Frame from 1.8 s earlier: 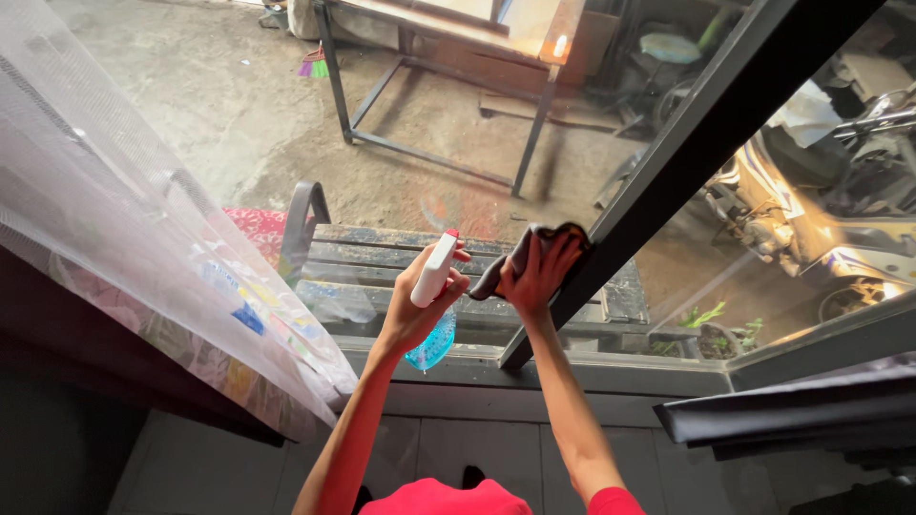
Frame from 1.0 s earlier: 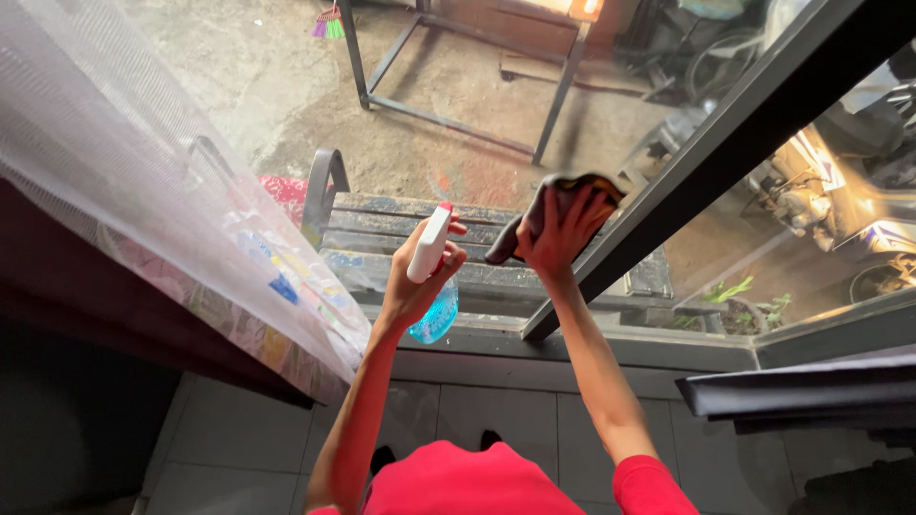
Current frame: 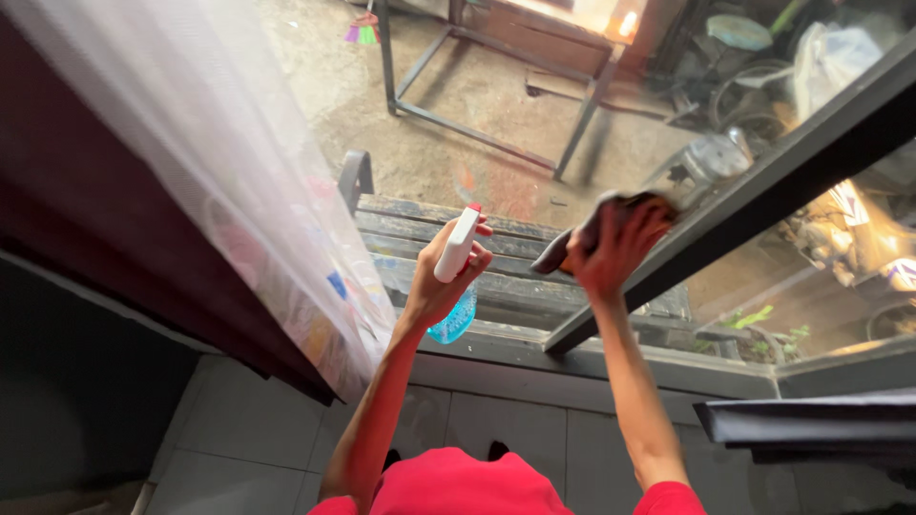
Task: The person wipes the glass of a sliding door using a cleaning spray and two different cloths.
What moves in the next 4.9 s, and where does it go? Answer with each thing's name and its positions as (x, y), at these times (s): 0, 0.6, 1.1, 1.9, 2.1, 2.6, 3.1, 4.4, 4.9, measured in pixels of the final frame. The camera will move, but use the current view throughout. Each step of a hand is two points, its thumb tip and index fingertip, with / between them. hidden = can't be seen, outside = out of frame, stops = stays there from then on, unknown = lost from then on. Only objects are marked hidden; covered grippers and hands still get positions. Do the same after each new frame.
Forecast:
spray bottle with blue liquid and white trigger head: (455, 272) (483, 274) (455, 278) (447, 283) (435, 285) (436, 295) (494, 305) (523, 318) (451, 298)
gray and yellow cloth: (611, 233) (580, 265) (532, 221) (604, 197) (531, 211) (584, 257) (637, 224) (642, 196) (534, 181)
left hand: (490, 254)/(484, 218) (517, 261)/(510, 225) (482, 262)/(475, 230) (479, 266)/(472, 239) (465, 272)/(458, 243) (464, 277)/(456, 250) (523, 284)/(513, 256) (552, 295)/(538, 270) (478, 275)/(465, 251)
right hand: (575, 233)/(604, 203) (550, 264)/(570, 239) (493, 229)/(502, 201) (560, 194)/(594, 164) (490, 214)/(500, 183) (550, 261)/(567, 235) (594, 225)/(624, 194) (595, 203)/(639, 165) (482, 192)/(505, 152)

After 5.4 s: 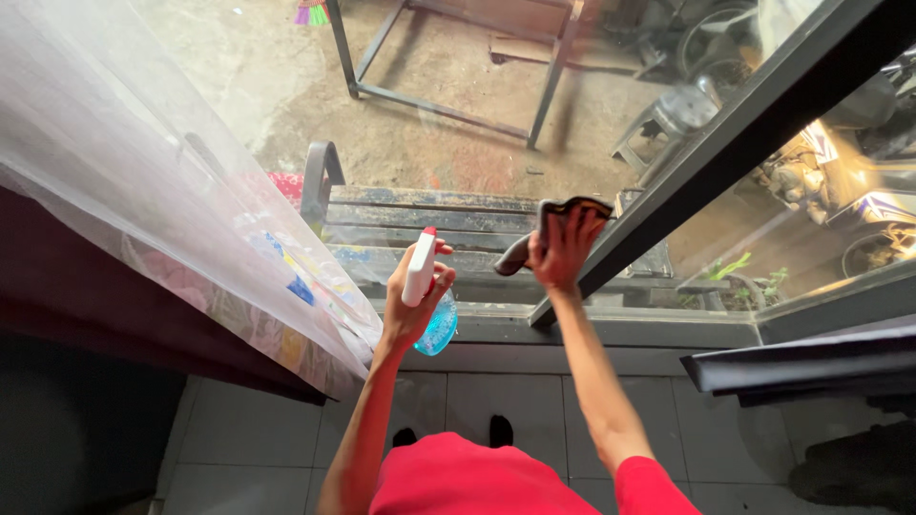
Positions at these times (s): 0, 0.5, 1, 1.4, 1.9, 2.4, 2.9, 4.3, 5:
spray bottle with blue liquid and white trigger head: (426, 290) (389, 311) (380, 321) (444, 305) (480, 291) (446, 309) (411, 287) (361, 298) (384, 303)
gray and yellow cloth: (561, 233) (485, 198) (438, 226) (564, 221) (564, 240) (490, 215) (547, 176) (446, 178) (544, 169)
left hand: (453, 272)/(441, 244) (416, 291)/(405, 263) (411, 302)/(402, 276) (475, 294)/(470, 264) (509, 279)/(502, 248) (471, 292)/(458, 262) (433, 263)/(421, 241) (383, 278)/(376, 255) (409, 283)/(402, 258)
right hand: (533, 235)/(551, 211) (446, 206)/(460, 171) (413, 236)/(407, 212) (532, 217)/(547, 194) (536, 239)/(559, 214) (461, 223)/(466, 194) (508, 182)/(532, 148) (405, 187)/(410, 150) (505, 167)/(539, 132)

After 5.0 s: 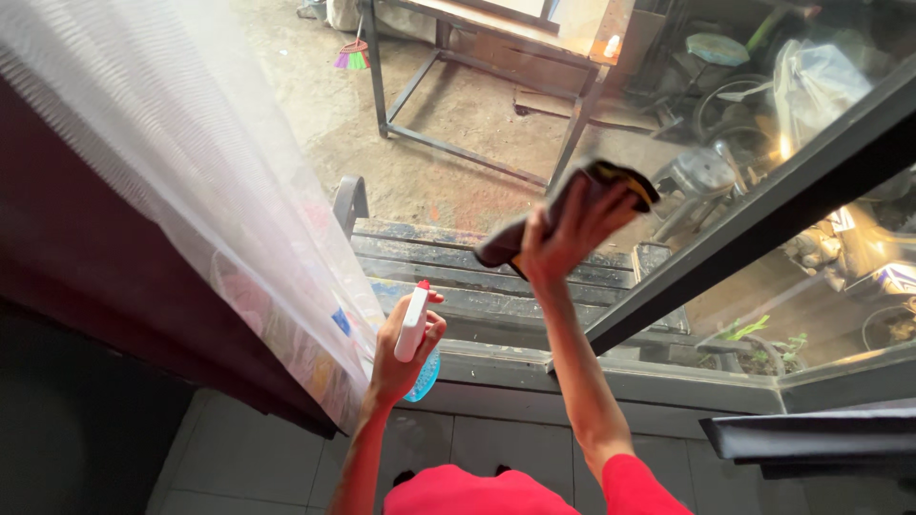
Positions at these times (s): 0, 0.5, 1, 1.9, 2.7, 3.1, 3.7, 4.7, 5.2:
spray bottle with blue liquid and white trigger head: (417, 342) (427, 346) (459, 344) (523, 330) (472, 323) (441, 315) (386, 307) (330, 325) (324, 308)
gray and yellow cloth: (575, 216) (542, 258) (490, 222) (638, 246) (525, 242) (541, 188) (515, 233) (462, 270) (498, 229)
sheer white curtain: (236, 207) (236, 207) (236, 207) (236, 207) (236, 207) (236, 207) (293, 305) (215, 257) (231, 237)
maroon curtain: (129, 272) (129, 272) (129, 272) (129, 272) (129, 272) (129, 272) (129, 272) (84, 272) (80, 268)
left hand: (442, 322)/(436, 297) (454, 325)/(446, 300) (484, 326)/(479, 307) (550, 320)/(551, 294) (500, 309)/(496, 283) (470, 296)/(454, 265) (415, 281)/(398, 252) (348, 305)/(345, 299) (344, 286)/(341, 273)
right hand: (537, 212)/(571, 181) (516, 255)/(528, 226) (462, 226)/(471, 190) (613, 232)/(656, 206) (500, 240)/(509, 209) (508, 199)/(521, 162) (495, 240)/(495, 204) (450, 270)/(451, 241) (478, 229)/(492, 195)

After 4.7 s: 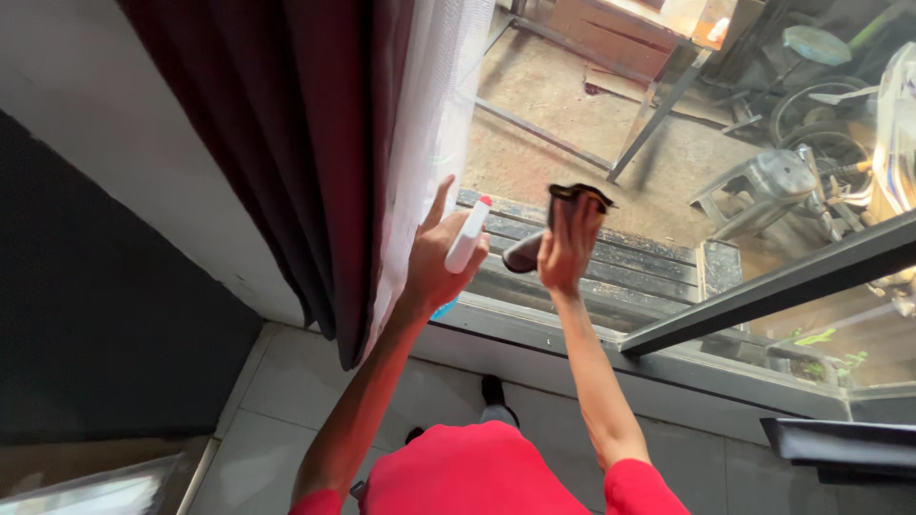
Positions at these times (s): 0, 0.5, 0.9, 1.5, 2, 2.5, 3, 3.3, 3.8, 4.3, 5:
spray bottle with blue liquid and white trigger head: (461, 253) (451, 239) (430, 243) (419, 272) (436, 248) (427, 250) (370, 229) (368, 242) (390, 247) (399, 256) (395, 257)
gray and yellow cloth: (565, 227) (622, 186) (521, 179) (486, 196) (513, 135) (518, 173) (472, 151) (520, 158) (478, 176) (475, 103) (465, 101)
sheer white curtain: (429, 150) (428, 140) (420, 141) (423, 138) (428, 141) (402, 150) (355, 151) (350, 142) (387, 126) (405, 117) (389, 124)
maroon curtain: (301, 150) (288, 147) (319, 141) (320, 136) (320, 139) (297, 145) (246, 153) (233, 149) (273, 123) (294, 108) (285, 122)
left hand: (482, 236)/(478, 230) (473, 220)/(472, 207) (452, 222)/(446, 203) (441, 250)/(432, 228) (451, 240)/(447, 224) (431, 243)/(425, 212) (369, 220)/(369, 200) (377, 220)/(381, 208) (407, 232)/(399, 206) (421, 239)/(411, 207) (411, 245)/(404, 223)
right hand: (552, 226)/(558, 198) (601, 184)/(623, 151) (493, 180)/(492, 141) (471, 199)/(451, 167) (493, 143)/(486, 106) (499, 175)/(483, 146) (460, 152)/(434, 123) (496, 161)/(475, 129) (451, 176)/(442, 146) (441, 109)/(448, 69) (423, 105)/(434, 68)

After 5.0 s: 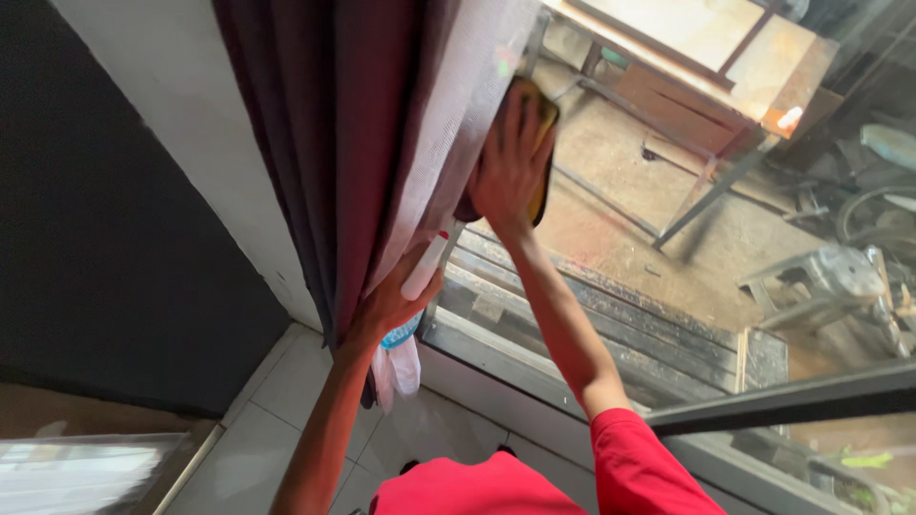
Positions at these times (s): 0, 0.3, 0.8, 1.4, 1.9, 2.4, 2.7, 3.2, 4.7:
spray bottle with blue liquid and white trigger head: (415, 288) (418, 289) (424, 293) (429, 295) (432, 301) (418, 303) (430, 305) (431, 321) (604, 404)
gray and yellow cloth: (514, 153) (536, 241) (518, 157) (647, 237) (553, 176) (537, 269) (582, 237) (537, 231) (731, 346)
sheer white curtain: (434, 164) (431, 166) (441, 170) (435, 175) (456, 178) (428, 177) (449, 181) (449, 188) (456, 239)
maroon curtain: (336, 150) (326, 147) (334, 152) (320, 156) (354, 165) (305, 162) (335, 163) (325, 164) (377, 261)
left hand: (433, 279)/(431, 256) (445, 275)/(440, 267) (441, 283)/(438, 260) (454, 282)/(449, 266) (457, 292)/(453, 260) (445, 291)/(440, 266) (451, 300)/(448, 271) (458, 311)/(457, 294) (623, 395)/(639, 373)
right hand: (473, 149)/(490, 118) (516, 231)/(528, 202) (486, 154)/(502, 120) (618, 215)/(663, 193) (520, 170)/(542, 135) (513, 266)/(518, 245) (546, 227)/(567, 202) (511, 227)/(525, 198) (712, 342)/(733, 320)

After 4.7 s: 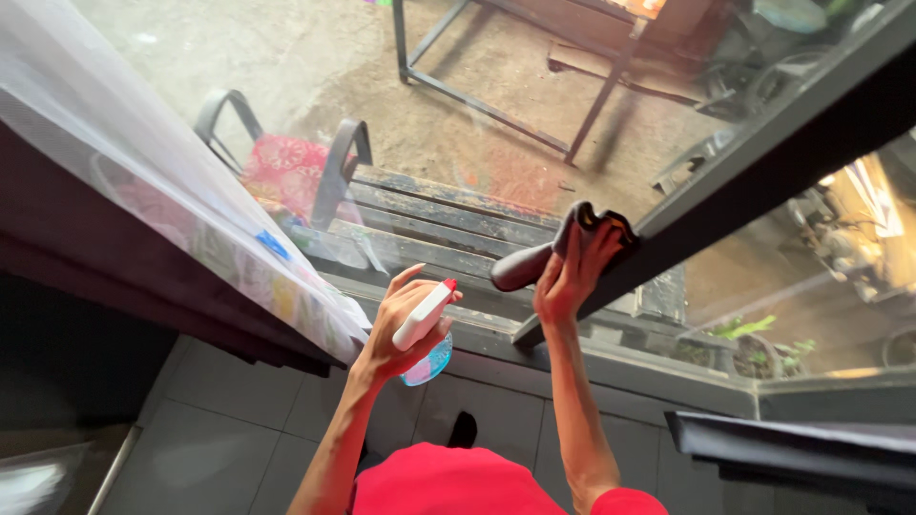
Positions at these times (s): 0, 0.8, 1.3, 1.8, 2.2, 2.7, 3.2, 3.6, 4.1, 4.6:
spray bottle with blue liquid and white trigger head: (425, 332) (384, 375) (381, 367) (426, 371) (506, 390) (519, 399) (546, 401) (512, 402) (504, 402) (566, 408)
gray and yellow cloth: (575, 249) (429, 383) (422, 337) (462, 335) (474, 359) (471, 372) (478, 380) (483, 357) (476, 358) (465, 385)
left hand: (446, 319)/(455, 295) (410, 377)/(420, 357) (409, 364)/(404, 341) (450, 377)/(433, 330) (469, 412)/(477, 353) (456, 403)/(485, 354) (466, 363)/(466, 349) (481, 357)/(491, 335) (478, 364)/(481, 329) (393, 353)/(406, 340)
right hand: (558, 249)/(574, 223) (438, 351)/(439, 338) (375, 394)/(399, 353) (406, 397)/(424, 376) (488, 382)/(496, 370) (487, 390)/(509, 367) (530, 385)/(535, 377) (466, 401)/(495, 370) (480, 387)/(492, 375) (539, 395)/(539, 391)

